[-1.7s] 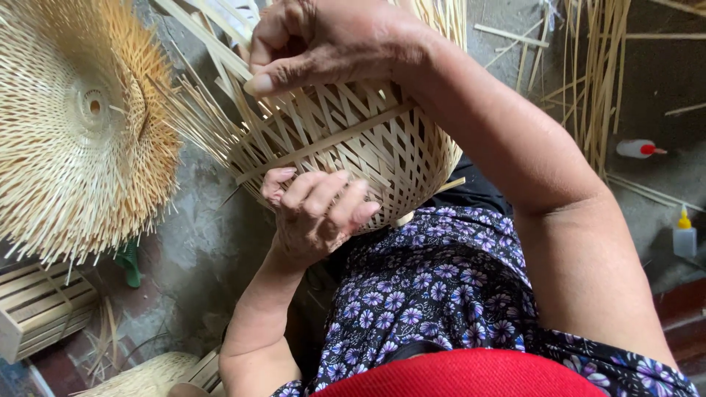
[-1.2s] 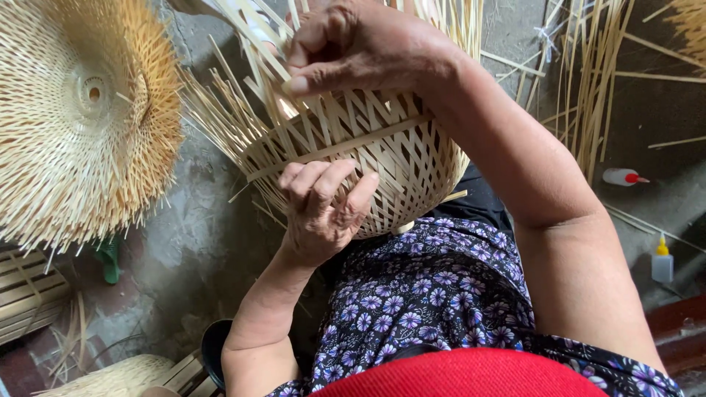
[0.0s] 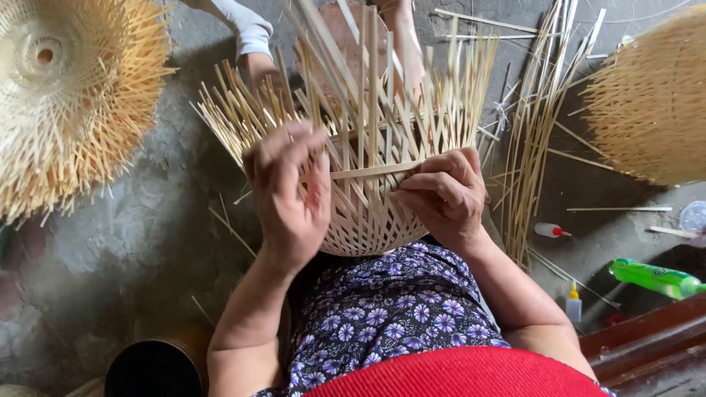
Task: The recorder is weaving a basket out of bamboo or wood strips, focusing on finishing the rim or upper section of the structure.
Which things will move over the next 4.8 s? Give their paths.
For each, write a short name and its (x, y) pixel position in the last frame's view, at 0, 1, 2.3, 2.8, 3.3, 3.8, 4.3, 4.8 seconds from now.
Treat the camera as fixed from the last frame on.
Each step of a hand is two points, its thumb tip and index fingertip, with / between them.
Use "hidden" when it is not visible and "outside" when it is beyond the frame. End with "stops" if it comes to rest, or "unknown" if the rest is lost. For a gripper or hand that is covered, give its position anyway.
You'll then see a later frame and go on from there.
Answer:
partly woven bamboo basket: (359, 165) (364, 165) (381, 157) (374, 163) stops
left hand: (324, 152)/(316, 137) (377, 141)/(350, 118) (376, 144)/(367, 124) (369, 154)/(359, 136) (363, 154)/(364, 150) (358, 147)/(346, 137) (358, 149)/(344, 137) (359, 153)/(347, 143)
right hand: (392, 194)/(406, 182) (375, 217)/(378, 201) (420, 130)/(418, 112) (379, 136)/(377, 88) (354, 122)/(369, 120) (378, 126)/(383, 123) (378, 137)/(375, 121) (400, 133)/(395, 119)

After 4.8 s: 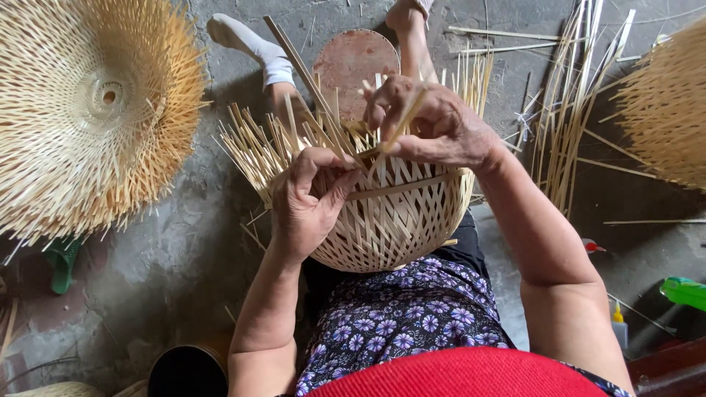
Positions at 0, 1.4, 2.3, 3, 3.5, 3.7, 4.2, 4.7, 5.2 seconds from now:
partly woven bamboo basket: (370, 184) (369, 186) (370, 184) (357, 185) (386, 196) (389, 202) (360, 195) (346, 194) (346, 193)
left hand: (358, 173)/(346, 164) (359, 184)/(352, 185) (347, 162)/(337, 157) (345, 157)/(332, 140) (343, 182)/(337, 168) (353, 178)/(331, 138) (354, 180)/(341, 177) (340, 165)/(326, 141) (337, 172)/(318, 166)
right hand: (392, 154)/(389, 141) (354, 165)/(351, 144) (351, 160)/(375, 148) (352, 165)/(378, 143) (370, 138)/(368, 79) (361, 170)/(350, 148) (361, 166)/(361, 148) (353, 176)/(339, 141) (354, 171)/(351, 146)

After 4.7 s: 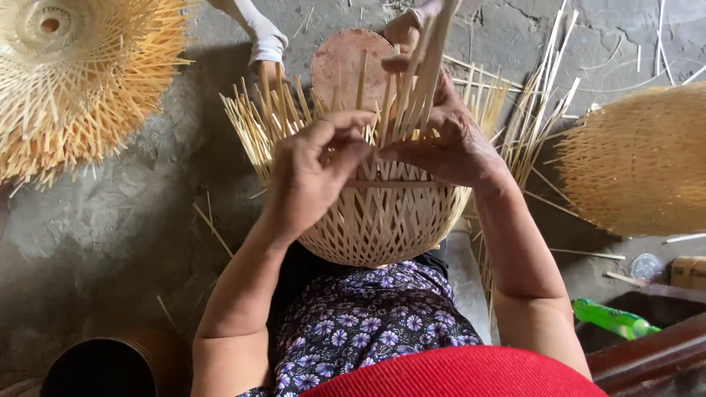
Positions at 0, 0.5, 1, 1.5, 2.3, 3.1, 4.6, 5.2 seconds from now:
partly woven bamboo basket: (370, 179) (370, 177) (364, 178) (363, 176) (363, 176) (374, 175) (381, 175) (385, 176)
left hand: (366, 149)/(361, 121) (366, 154)/(353, 143) (365, 164)/(358, 157) (361, 163)/(352, 134) (371, 174)/(336, 163) (374, 164)/(350, 141) (378, 168)/(364, 134) (387, 177)/(364, 160)
right hand: (381, 161)/(377, 124) (381, 157)/(382, 132) (373, 164)/(365, 140) (364, 161)/(400, 56) (376, 152)/(376, 129) (397, 153)/(403, 133) (396, 152)/(405, 134) (390, 150)/(382, 116)

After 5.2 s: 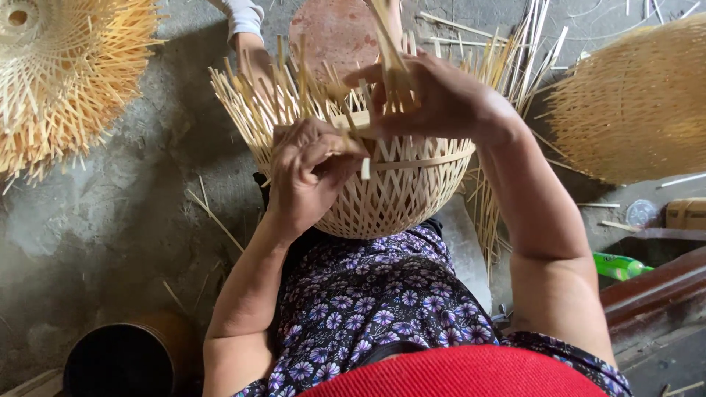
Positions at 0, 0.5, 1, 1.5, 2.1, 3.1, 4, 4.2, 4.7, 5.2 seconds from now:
left hand: (368, 155)/(341, 139) (358, 149)/(352, 145) (367, 161)/(356, 159) (365, 156)/(350, 154) (354, 152)/(345, 151) (353, 142)/(346, 133) (365, 138)/(346, 114) (373, 135)/(367, 132) (365, 126)/(343, 87) (343, 114)/(315, 79)
right hand: (369, 125)/(358, 87) (371, 140)/(374, 120) (360, 126)/(363, 116) (369, 142)/(377, 125) (339, 138)/(353, 112) (355, 134)/(357, 114) (384, 115)/(377, 95) (378, 98)/(375, 94) (386, 105)/(383, 98) (355, 97)/(373, 74)

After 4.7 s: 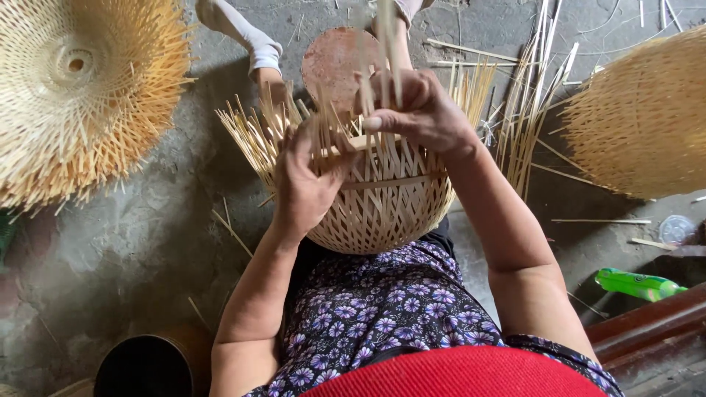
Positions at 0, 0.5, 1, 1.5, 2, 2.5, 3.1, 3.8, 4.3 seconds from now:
left hand: (354, 145)/(333, 112) (337, 136)/(307, 106) (360, 154)/(332, 107) (369, 146)/(358, 143) (364, 148)/(345, 94) (359, 158)/(363, 127) (367, 149)/(362, 144) (358, 146)/(343, 137) (355, 135)/(354, 123)
right hand: (370, 125)/(370, 119) (341, 120)/(357, 99) (360, 148)/(364, 128) (367, 116)/(372, 117) (370, 132)/(374, 130) (376, 128)/(369, 110) (362, 124)/(357, 88) (367, 133)/(382, 122) (385, 110)/(387, 106)

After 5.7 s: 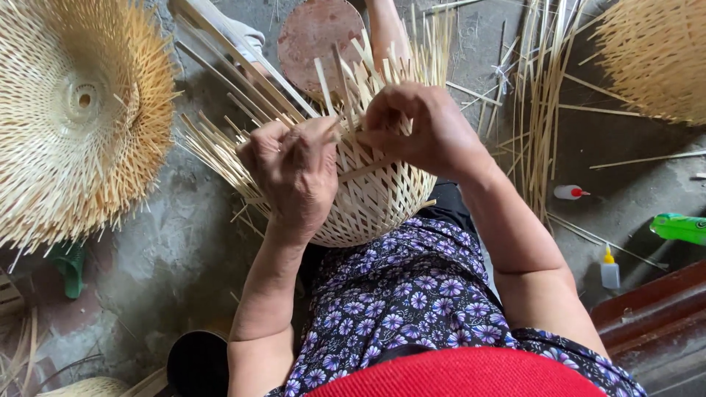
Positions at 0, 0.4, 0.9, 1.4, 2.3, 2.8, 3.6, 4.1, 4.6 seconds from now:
partly woven bamboo basket: (333, 163) (333, 164) (333, 164) (337, 163) (330, 167) (328, 167) (325, 170) (325, 169) (307, 178)
left hand: (340, 128)/(330, 117) (328, 123)/(315, 113) (344, 130)/(329, 123) (355, 135)/(341, 109) (329, 119)/(314, 88) (330, 118)/(317, 86) (353, 186)/(290, 167) (335, 186)/(298, 159) (279, 194)/(248, 186)
right hand: (366, 135)/(373, 126) (357, 146)/(373, 141) (355, 141)/(378, 128) (367, 125)/(375, 111) (350, 114)/(355, 109) (341, 110)/(363, 107) (332, 113)/(348, 110) (337, 103)/(353, 75) (320, 114)/(326, 105)

